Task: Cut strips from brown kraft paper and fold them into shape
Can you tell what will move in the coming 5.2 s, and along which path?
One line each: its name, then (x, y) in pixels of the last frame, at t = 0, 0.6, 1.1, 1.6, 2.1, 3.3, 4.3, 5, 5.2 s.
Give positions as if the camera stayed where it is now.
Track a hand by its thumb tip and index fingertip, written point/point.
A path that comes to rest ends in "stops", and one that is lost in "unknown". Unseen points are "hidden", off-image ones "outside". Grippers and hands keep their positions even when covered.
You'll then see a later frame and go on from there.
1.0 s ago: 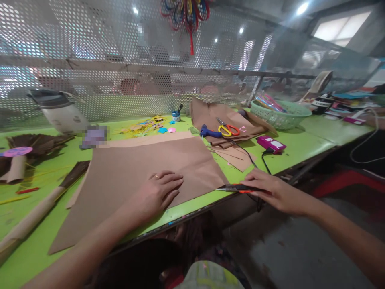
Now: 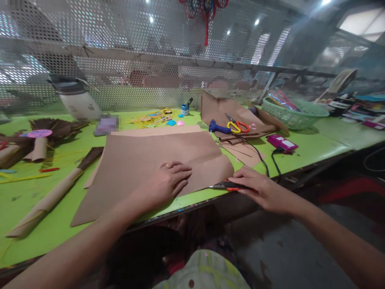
red and black utility knife: (232, 186) (235, 188) (240, 192) (233, 196) (219, 203) (216, 211) (210, 219) (200, 224) (195, 228)
large brown kraft paper sheet: (159, 165) (158, 170) (164, 171) (166, 170) (164, 173) (167, 182) (171, 187) stops
left hand: (187, 182)/(193, 175) (196, 185)/(200, 179) (192, 189)/(198, 182) (191, 189)/(198, 182) (192, 189)/(199, 183) (156, 213)/(170, 202) (154, 212)/(171, 199) stops
right hand: (240, 191)/(226, 183) (243, 192)/(229, 186) (249, 198)/(233, 190) (247, 203)/(231, 194) (233, 208)/(216, 200) (230, 219)/(213, 210) (220, 225)/(202, 215) (213, 232)/(194, 223) (208, 236)/(189, 228)

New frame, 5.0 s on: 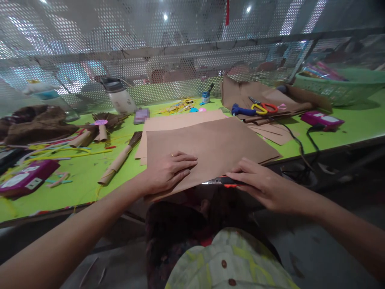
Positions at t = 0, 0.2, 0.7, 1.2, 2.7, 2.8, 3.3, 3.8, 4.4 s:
red and black utility knife: (229, 182) (224, 184) (213, 191) (207, 194) (180, 207) (179, 207) (213, 215) (222, 116) (224, 123)
left hand: (189, 173)/(200, 165) (189, 173)/(201, 166) (191, 174)/(202, 167) (191, 174)/(201, 168) (192, 178)/(201, 170) (192, 177)/(200, 170) (189, 174)/(199, 167) (190, 175)/(198, 158) (187, 170)/(181, 165)
right hand: (240, 188)/(223, 182) (236, 190)/(219, 185) (225, 199)/(210, 192) (224, 199)/(206, 194) (200, 211)/(182, 201) (200, 212)/(181, 202) (246, 218)/(222, 207) (228, 120)/(224, 117) (251, 149)/(249, 143)

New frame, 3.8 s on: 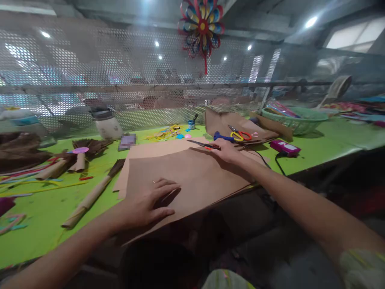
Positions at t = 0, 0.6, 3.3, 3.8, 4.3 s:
large brown kraft paper sheet: (183, 181) (185, 184) (194, 179) stops
left hand: (173, 210)/(182, 189) (171, 203)/(165, 198) (173, 153)/(177, 150) (172, 153)/(176, 154) (170, 155)/(172, 152)
right hand: (211, 150)/(208, 147) (232, 177)/(231, 171) unknown

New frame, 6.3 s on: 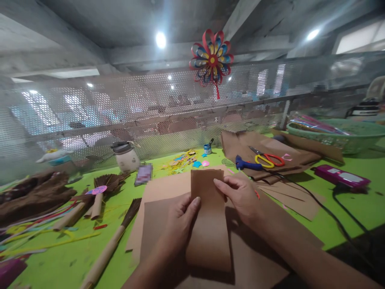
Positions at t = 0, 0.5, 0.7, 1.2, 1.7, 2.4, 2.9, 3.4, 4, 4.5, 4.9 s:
brown kraft paper strip: (209, 219) (210, 226) (207, 231) (202, 234) (207, 226) (203, 232) (204, 235) (205, 235) (197, 232) (207, 228) outside
left hand: (204, 201)/(209, 196) (207, 204)/(213, 201) (210, 208)/(216, 204) (205, 215)/(212, 216) (219, 254)/(218, 255) outside/(208, 269) outside/(200, 278) outside/(198, 277) outside/(191, 285) (201, 218)/(193, 225) (212, 261)/(216, 263)
right hand: (216, 182)/(226, 196) (215, 183)/(225, 195) (214, 187)/(216, 186) (214, 193)/(219, 199) (221, 198)/(222, 203) (221, 200)/(223, 202) (222, 200)/(225, 203) (222, 200)/(225, 202) (222, 195)/(229, 201) (243, 200)/(241, 205) (238, 255)/(219, 250)

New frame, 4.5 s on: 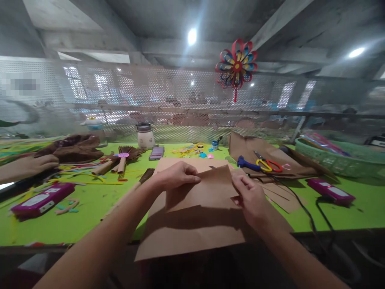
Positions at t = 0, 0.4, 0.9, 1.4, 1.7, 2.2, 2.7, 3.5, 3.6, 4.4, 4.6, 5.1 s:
brown kraft paper strip: (203, 189) (206, 222) (199, 203) (206, 173) (205, 175) (205, 168) stops
left hand: (201, 181)/(194, 187) (203, 205)/(205, 208) (204, 183)/(206, 184) (195, 181)/(204, 171) (202, 169)/(206, 173) (204, 175)/(210, 176) (198, 166)/(210, 171) (205, 175)/(208, 178) (205, 175)/(209, 179) (206, 177)/(210, 178) stops
right hand: (234, 176)/(232, 182) (222, 204)/(209, 201) (213, 197)/(210, 200) (221, 179)/(217, 176) (220, 183)/(214, 180) (215, 180)/(217, 186) stops

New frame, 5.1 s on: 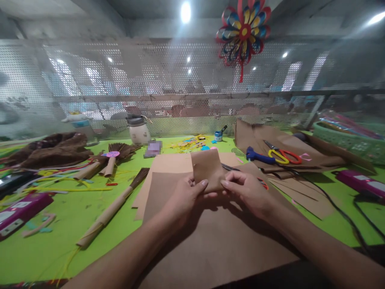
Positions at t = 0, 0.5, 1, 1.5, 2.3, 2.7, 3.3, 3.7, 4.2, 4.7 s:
brown kraft paper strip: (208, 171) (208, 171) (208, 172) (209, 171) (210, 172) (209, 173) (209, 180) (210, 180) (209, 174) (209, 174)
left hand: (213, 181)/(217, 182) (213, 181)/(217, 178) (212, 182)/(215, 177) (214, 183)/(218, 178) (212, 180)/(215, 179) (199, 167)/(214, 171) (202, 172)/(203, 178) (200, 168)/(206, 176) (213, 181)/(211, 174) (212, 181)/(212, 176)
right hand: (222, 183)/(229, 189) (222, 183)/(229, 190) (222, 184)/(228, 187) (221, 180)/(223, 181) (218, 185)/(225, 194) (218, 186)/(223, 194) (217, 187)/(224, 195) (218, 187)/(225, 195) (218, 186)/(227, 196) (218, 186)/(228, 195)

